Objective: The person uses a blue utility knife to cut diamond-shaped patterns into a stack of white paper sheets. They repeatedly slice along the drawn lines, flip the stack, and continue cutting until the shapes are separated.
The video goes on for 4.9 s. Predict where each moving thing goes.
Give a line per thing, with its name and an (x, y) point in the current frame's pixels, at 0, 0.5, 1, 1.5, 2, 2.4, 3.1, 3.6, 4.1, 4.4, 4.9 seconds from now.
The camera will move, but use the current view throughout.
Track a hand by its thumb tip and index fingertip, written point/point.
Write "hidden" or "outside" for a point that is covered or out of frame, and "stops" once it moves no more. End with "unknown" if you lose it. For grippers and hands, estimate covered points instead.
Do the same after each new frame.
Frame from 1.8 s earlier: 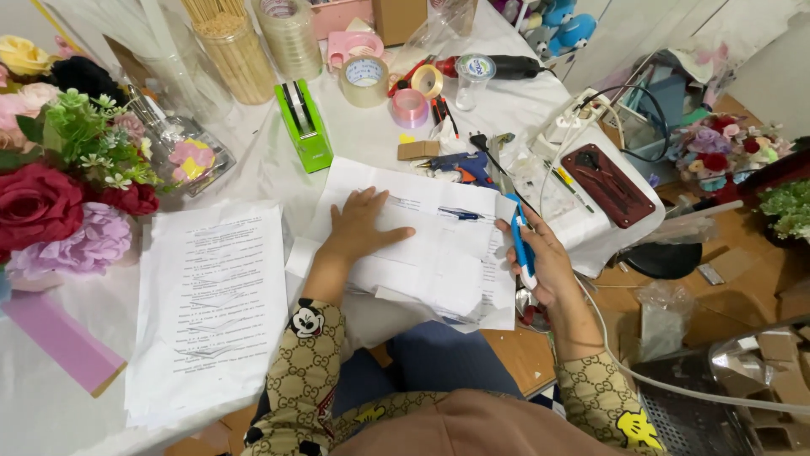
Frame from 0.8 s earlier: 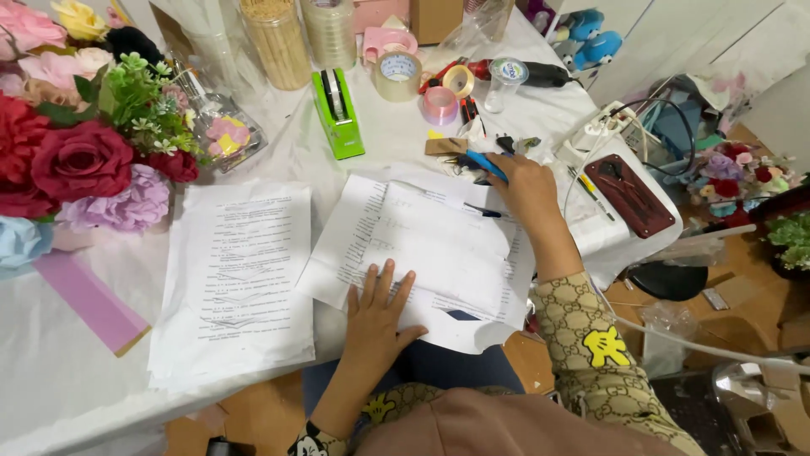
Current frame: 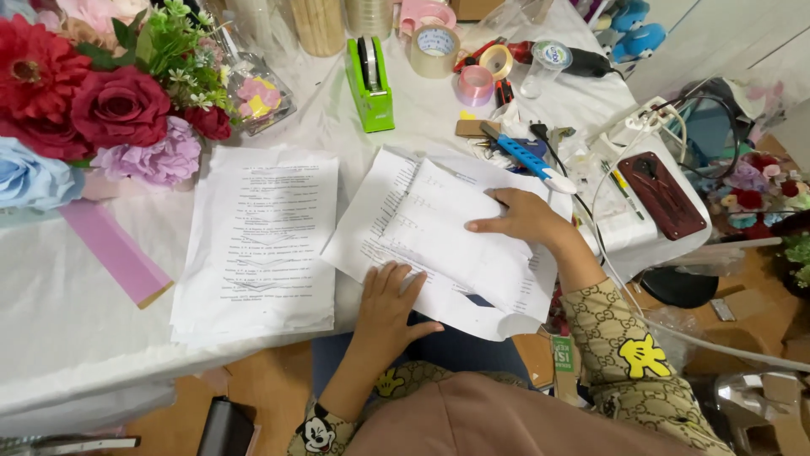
white folded paper packet: (458, 234) (494, 256) (523, 295) (558, 284) (555, 274) (575, 278) (514, 139) (487, 167) stops
white paper with diamond cutouts: (428, 260) (432, 276) (423, 261) (430, 266) (419, 263) (422, 260) (415, 294) (410, 288) (400, 285) stops
left hand: (442, 327)/(423, 275) (414, 300)/(425, 269) (446, 328)/(435, 255) (426, 201)/(407, 157) (415, 193)/(408, 163) (392, 179)/(382, 146) (374, 252)/(360, 224) (361, 232)/(355, 220) (375, 232)/(367, 218) stops
right hand: (468, 225)/(488, 199) (518, 235)/(512, 205) (517, 235)/(500, 233) (540, 269)/(508, 297) (496, 238)/(465, 241) (516, 210)/(492, 203) (552, 144)/(551, 131) (535, 191)/(540, 173) (434, 251)/(426, 255) (430, 251)/(418, 257) (433, 255)/(419, 258)

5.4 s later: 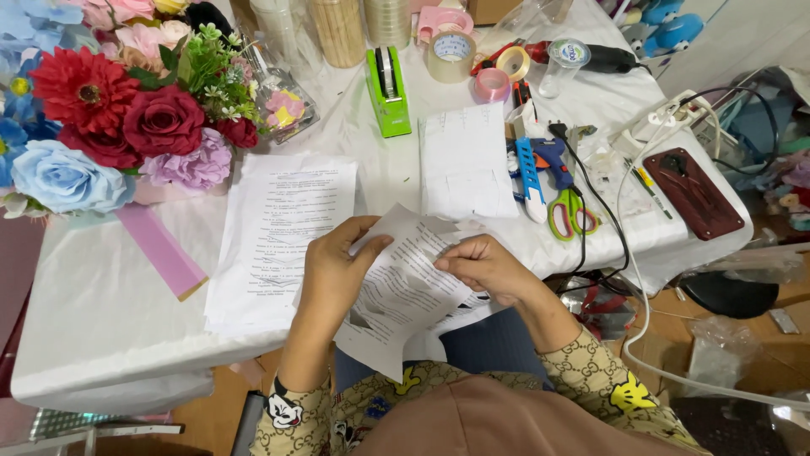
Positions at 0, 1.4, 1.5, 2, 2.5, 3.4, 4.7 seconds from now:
blue utility knife: (528, 171) (528, 171) (528, 171) hidden hidden hidden (526, 194)
white paper with diamond cutouts: (408, 286) (435, 276) (435, 275) (456, 233) (437, 227) (440, 217) (346, 239)
left hand: (389, 237)/(383, 221) (386, 260)/(386, 244) (384, 251)/(385, 236) (300, 187)/(330, 190) (321, 245)/(344, 233) (405, 255)/(415, 234) (423, 263)/(418, 244)
right hand: (441, 264)/(434, 266) (499, 220)/(496, 220) (511, 211)/(502, 202) (578, 187)/(590, 181) (481, 309)/(479, 269) (565, 190)/(556, 171) (524, 219)/(540, 180)

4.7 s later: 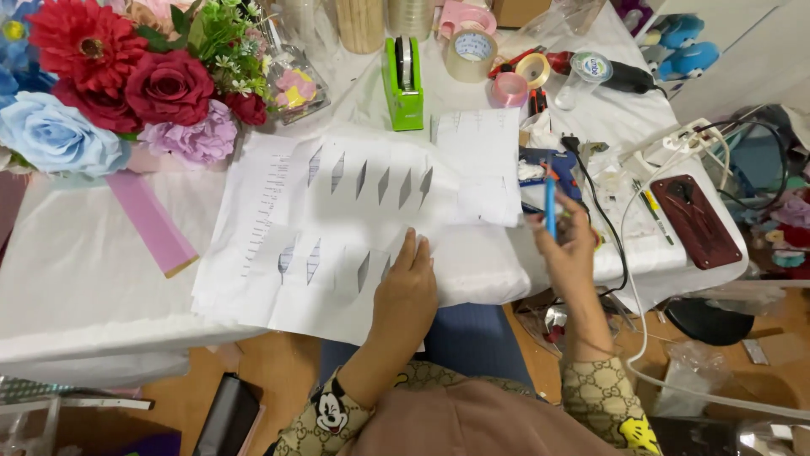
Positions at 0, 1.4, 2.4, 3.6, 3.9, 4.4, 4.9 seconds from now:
blue utility knife: (551, 206) (484, 288) (477, 272) (484, 283) stops
white paper with diamond cutouts: (354, 231) (375, 223) (377, 225) stops
left hand: (430, 263)/(427, 243) (412, 247)/(421, 226) (430, 251)/(432, 228) (446, 256)/(438, 229) stops
right hand: (535, 229)/(555, 192) (485, 306)/(476, 281) (474, 288)/(471, 263) (485, 302)/(483, 283) (486, 305)/(484, 286) (486, 300)/(483, 279) (488, 299)/(486, 281)

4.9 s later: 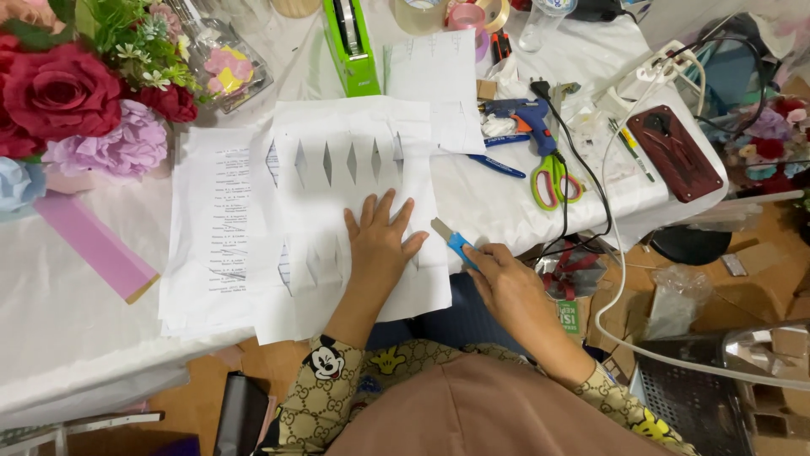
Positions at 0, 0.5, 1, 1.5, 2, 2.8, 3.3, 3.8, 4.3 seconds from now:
blue utility knife: (463, 251) (467, 240) (463, 224) (455, 207) (458, 200) (453, 227) (451, 252) (462, 270) (363, 81)
white paper with diamond cutouts: (348, 217) (348, 217) (348, 217) (348, 217) (348, 217) (343, 212) (343, 217) (353, 217) (332, 198)
left hand: (423, 234)/(409, 204) (424, 234)/(423, 212) (424, 233)/(422, 212) (423, 234)/(422, 212) (423, 233)/(422, 212) (376, 238)/(366, 209) (373, 219)/(369, 209) (311, 242)/(304, 216) (295, 255)/(286, 221)
right hand: (470, 272)/(465, 254) (474, 260)/(467, 240) (470, 242)/(462, 225) (464, 225)/(455, 208) (467, 216)/(459, 201) (447, 237)/(433, 214) (438, 260)/(431, 249) (436, 286)/(442, 274) (373, 113)/(349, 77)

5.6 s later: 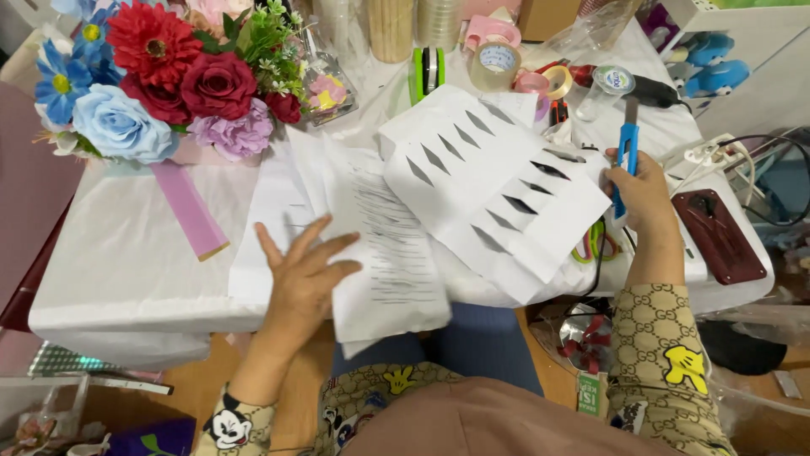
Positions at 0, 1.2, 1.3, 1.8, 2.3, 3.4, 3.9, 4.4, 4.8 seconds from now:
blue utility knife: (625, 158) (647, 153) (652, 151) (708, 143) (582, 174) (535, 271) (520, 290) (513, 281) (514, 277)
white paper with diamond cutouts: (491, 190) (500, 194) (506, 196) (506, 185) (486, 220) stops
stack of printed sheets: (348, 241) (317, 226) stops
left hand: (353, 273)/(363, 273) (448, 231)/(414, 196) (443, 230)/(412, 193) (417, 219)/(423, 197) (455, 300)/(444, 269) (454, 284)/(472, 255) (461, 286)/(477, 255) (461, 290)/(483, 260) (461, 290)/(482, 261)
right hand: (612, 171)/(608, 155) (622, 160)/(624, 144) (626, 157)/(628, 141) (682, 138)/(692, 120) (569, 188)/(575, 165) (531, 283)/(529, 251) (533, 305)/(523, 281) (516, 294)/(513, 270) (518, 291)/(516, 268)

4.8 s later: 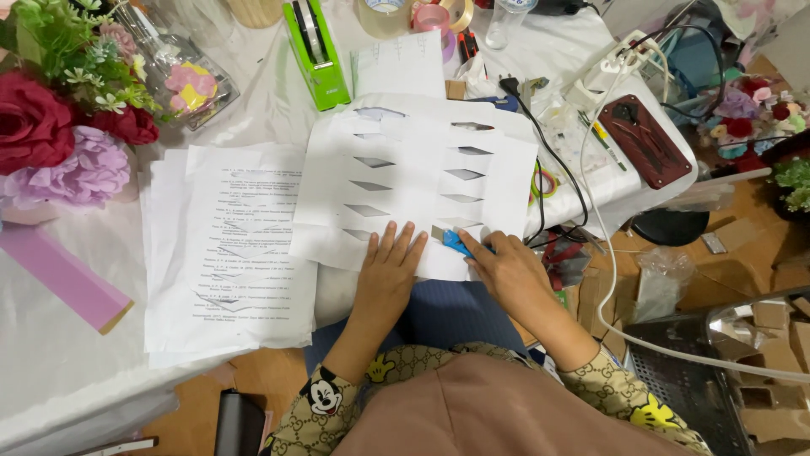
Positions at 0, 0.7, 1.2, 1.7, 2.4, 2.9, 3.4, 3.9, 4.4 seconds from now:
blue utility knife: (461, 244) (493, 236) (496, 217) (481, 203) (483, 194) (484, 194) (485, 191) (484, 187) (493, 177)
white paper with diamond cutouts: (416, 187) (418, 190) (420, 204) (423, 217) (424, 218) stops
left hand: (413, 268)/(426, 234) (406, 246)/(410, 226) (396, 265)/(404, 241) (465, 320)/(442, 274) (456, 254)/(443, 213) (473, 255)/(472, 214) (453, 201)/(444, 153) stops
right hand: (468, 258)/(461, 234) (492, 250)/(485, 220) (501, 230)/(492, 202) (487, 215)/(481, 186) (496, 206)/(485, 186) (494, 205)/(486, 187) (494, 203)/(487, 183) (492, 199)/(486, 180) (502, 193)/(498, 173)

